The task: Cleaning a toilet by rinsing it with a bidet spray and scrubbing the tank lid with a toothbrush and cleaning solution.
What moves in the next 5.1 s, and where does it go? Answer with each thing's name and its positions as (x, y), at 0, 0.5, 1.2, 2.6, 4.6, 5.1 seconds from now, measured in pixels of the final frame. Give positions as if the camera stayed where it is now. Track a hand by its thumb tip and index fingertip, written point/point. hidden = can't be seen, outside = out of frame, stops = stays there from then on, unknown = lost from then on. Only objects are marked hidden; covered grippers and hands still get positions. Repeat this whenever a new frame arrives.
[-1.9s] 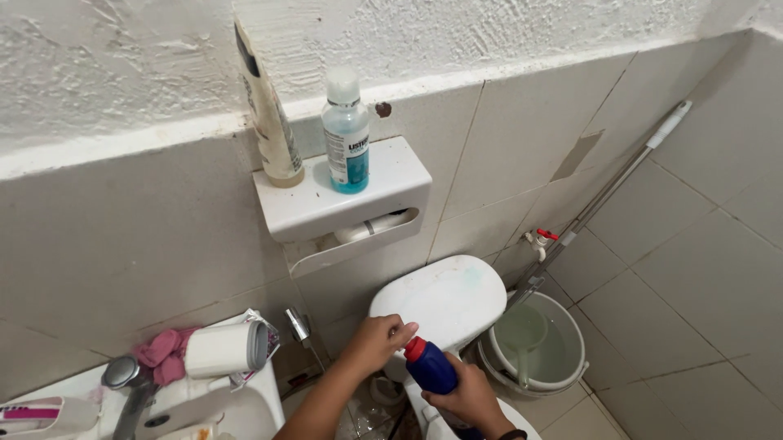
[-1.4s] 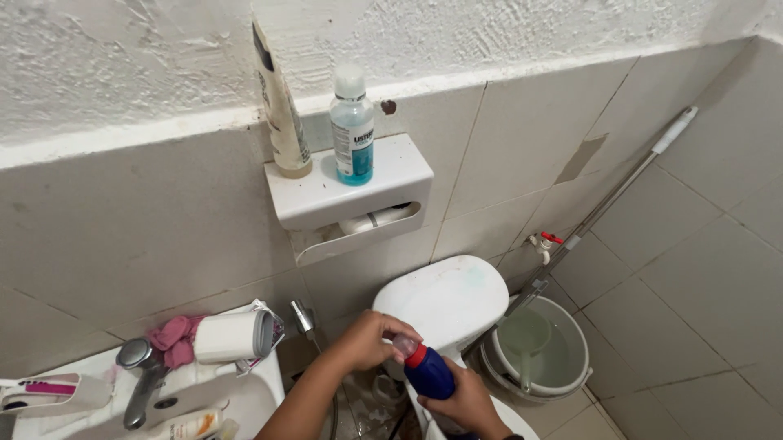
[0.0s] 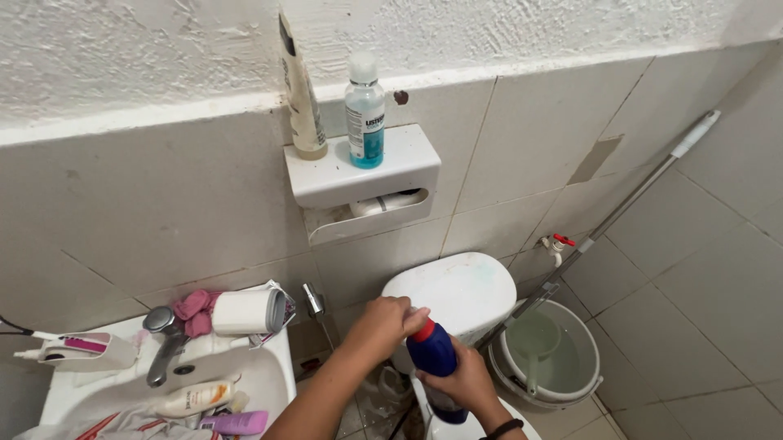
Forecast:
blue cleaner bottle with red neck: (436, 362) (430, 387) (414, 399) (360, 412) (341, 432) (341, 432)
chrome bidet sprayer: (314, 301) (314, 301) (314, 301) (314, 301) (289, 295) (298, 298)
dark toothbrush: (401, 422) (399, 426) (391, 433) (395, 422) outside hidden
left hand: (427, 312)/(403, 320) (428, 343)/(414, 341) (423, 415)/(400, 390) (362, 418)/(356, 406) (305, 299)/(278, 295) (312, 298)/(301, 295)
right hand: (420, 374)/(433, 343) (419, 405)/(421, 375) (407, 425)/(422, 386) outside outside unknown

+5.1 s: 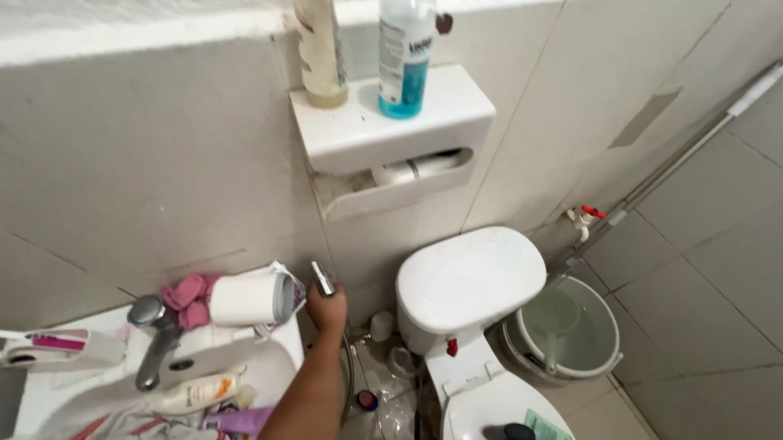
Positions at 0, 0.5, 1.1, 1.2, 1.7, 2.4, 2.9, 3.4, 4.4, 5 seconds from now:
chrome bidet sprayer: (323, 280) (377, 357) (397, 421) (399, 424) outside (398, 438) (397, 433) (394, 424) (404, 328) (429, 284)
dark toothbrush: hidden hidden (409, 414) (411, 414) (409, 418) (413, 425) (413, 421) (410, 417) (459, 295) (479, 255)
left hand: (338, 279)/(327, 277) (389, 367)/(383, 375) (403, 437)/(403, 439) outside outside outside outside outside (417, 342)/(410, 343) (440, 295)/(433, 297)

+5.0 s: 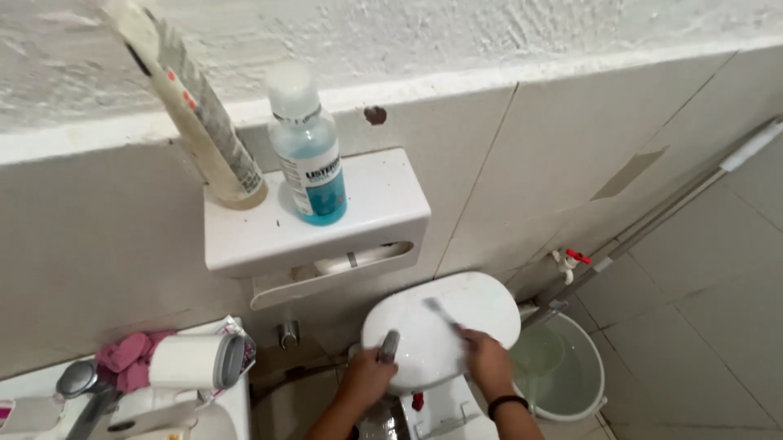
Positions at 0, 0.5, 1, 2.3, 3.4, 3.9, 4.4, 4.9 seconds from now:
chrome bidet sprayer: (388, 347) (383, 345) (371, 352) (374, 341) (376, 350) (376, 348) (368, 351) (376, 348)
dark toothbrush: (445, 318) (441, 317) (470, 309) (464, 304) (448, 322) (432, 319) (444, 312) (441, 314)
left hand: (394, 369)/(389, 366) (389, 362)/(385, 357) (378, 374)/(370, 365) (383, 357)/(376, 357) (383, 367)/(377, 367) (381, 368)/(376, 362) (377, 367)/(372, 361) (380, 370)/(378, 369)
right hand: (477, 344)/(467, 332) (485, 340)/(472, 322) (479, 335)/(470, 322) (489, 320)/(479, 308) (481, 346)/(472, 333) (458, 346)/(449, 336) (455, 341)/(439, 324) (457, 346)/(447, 329)

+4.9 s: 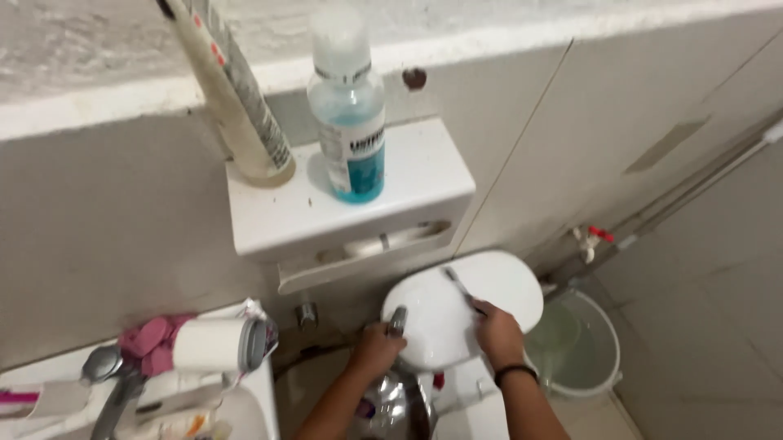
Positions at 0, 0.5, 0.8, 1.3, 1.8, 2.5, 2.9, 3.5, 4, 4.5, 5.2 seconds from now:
chrome bidet sprayer: (396, 323) (392, 319) (389, 332) (386, 331) (384, 325) (376, 333) (389, 342) (402, 358) (410, 357) (411, 358) (408, 351)
dark toothbrush: (462, 288) (436, 302) (426, 310) (446, 289) (424, 296) (409, 336) (431, 349) (482, 345) (486, 359) (473, 343) (456, 334)
left hand: (402, 344)/(399, 343) (400, 345)/(396, 339) (393, 347)/(390, 343) (392, 348)/(389, 343) (390, 346)/(384, 339) (384, 351)/(381, 347) (396, 365)/(391, 359) (407, 382)/(401, 380) (415, 380)/(409, 373) (414, 380)/(409, 376) (411, 375)/(406, 366)
right hand: (480, 320)/(468, 304) (470, 330)/(461, 316) (466, 326)/(450, 310) (460, 322)/(442, 304) (458, 317)/(442, 303) (460, 359)/(441, 339) (477, 375)/(463, 353) (485, 383)/(482, 367) (492, 397)/(487, 381) (483, 384)/(475, 374) (478, 375)/(472, 356)

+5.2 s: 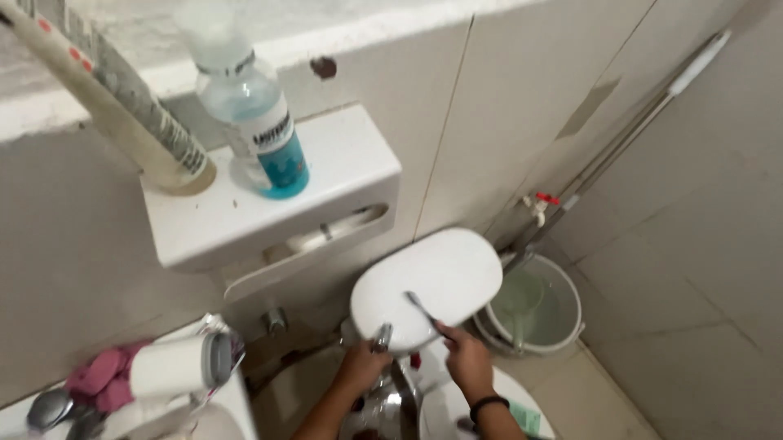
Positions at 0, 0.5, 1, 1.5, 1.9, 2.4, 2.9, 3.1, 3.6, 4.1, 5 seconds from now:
chrome bidet sprayer: (382, 339) (382, 340) (381, 344) (379, 348) (379, 341) (376, 341) (375, 340) (374, 338) (368, 336) (374, 336) (379, 317)
dark toothbrush: (425, 313) (415, 341) (417, 342) (432, 334) (431, 321) (478, 262) (455, 254) (478, 251) (471, 246) (466, 247) (449, 252)
left hand: (388, 361)/(382, 353) (390, 360)/(386, 357) (388, 361)/(381, 356) (388, 362)/(381, 357) (388, 360)/(383, 357) (384, 361)/(380, 359) (382, 360)/(378, 356) (381, 357)/(378, 356) (376, 356)/(373, 352) (379, 354)/(379, 351) (386, 337)/(381, 337)
right hand: (451, 347)/(442, 331) (452, 362)/(443, 345) (456, 359)/(448, 346) (457, 349)/(452, 339) (463, 348)/(459, 338) (490, 290)/(482, 274) (481, 276)/(475, 264) (485, 273)/(477, 260) (482, 267)/(467, 252) (482, 271)/(471, 256) (474, 267)/(462, 256)

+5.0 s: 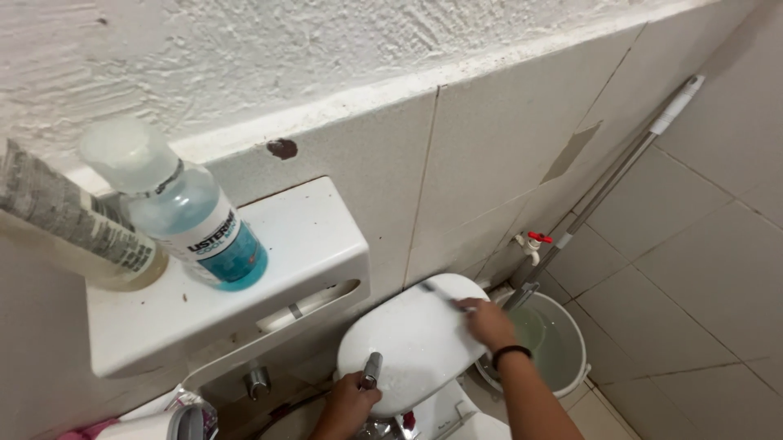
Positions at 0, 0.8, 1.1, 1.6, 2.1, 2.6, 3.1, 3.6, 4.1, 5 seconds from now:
chrome bidet sprayer: (371, 370) (373, 373) (379, 374) (373, 372) (360, 369) (355, 368) (355, 371) (357, 374) (365, 382) (360, 389)
dark toothbrush: (445, 297) (414, 344) (422, 346) (403, 344) (432, 304) (418, 303) (376, 344) (415, 356) (437, 370) (397, 384)
left hand: (378, 393)/(373, 392) (381, 393)/(377, 392) (385, 395)/(380, 393) (381, 394)/(377, 392) (367, 392)/(363, 388) (362, 392)/(359, 387) (360, 392)/(357, 390) (363, 397)/(362, 392) (372, 405)/(370, 397) (367, 409)/(362, 402)
right hand: (471, 314)/(458, 301) (457, 360)/(442, 345) (459, 367)/(447, 350) (443, 362)/(433, 351) (442, 333)/(428, 318) (440, 334)/(420, 316) (424, 354)/(402, 336) (447, 389)/(425, 368) (452, 410)/(445, 393) (446, 401)/(436, 386)

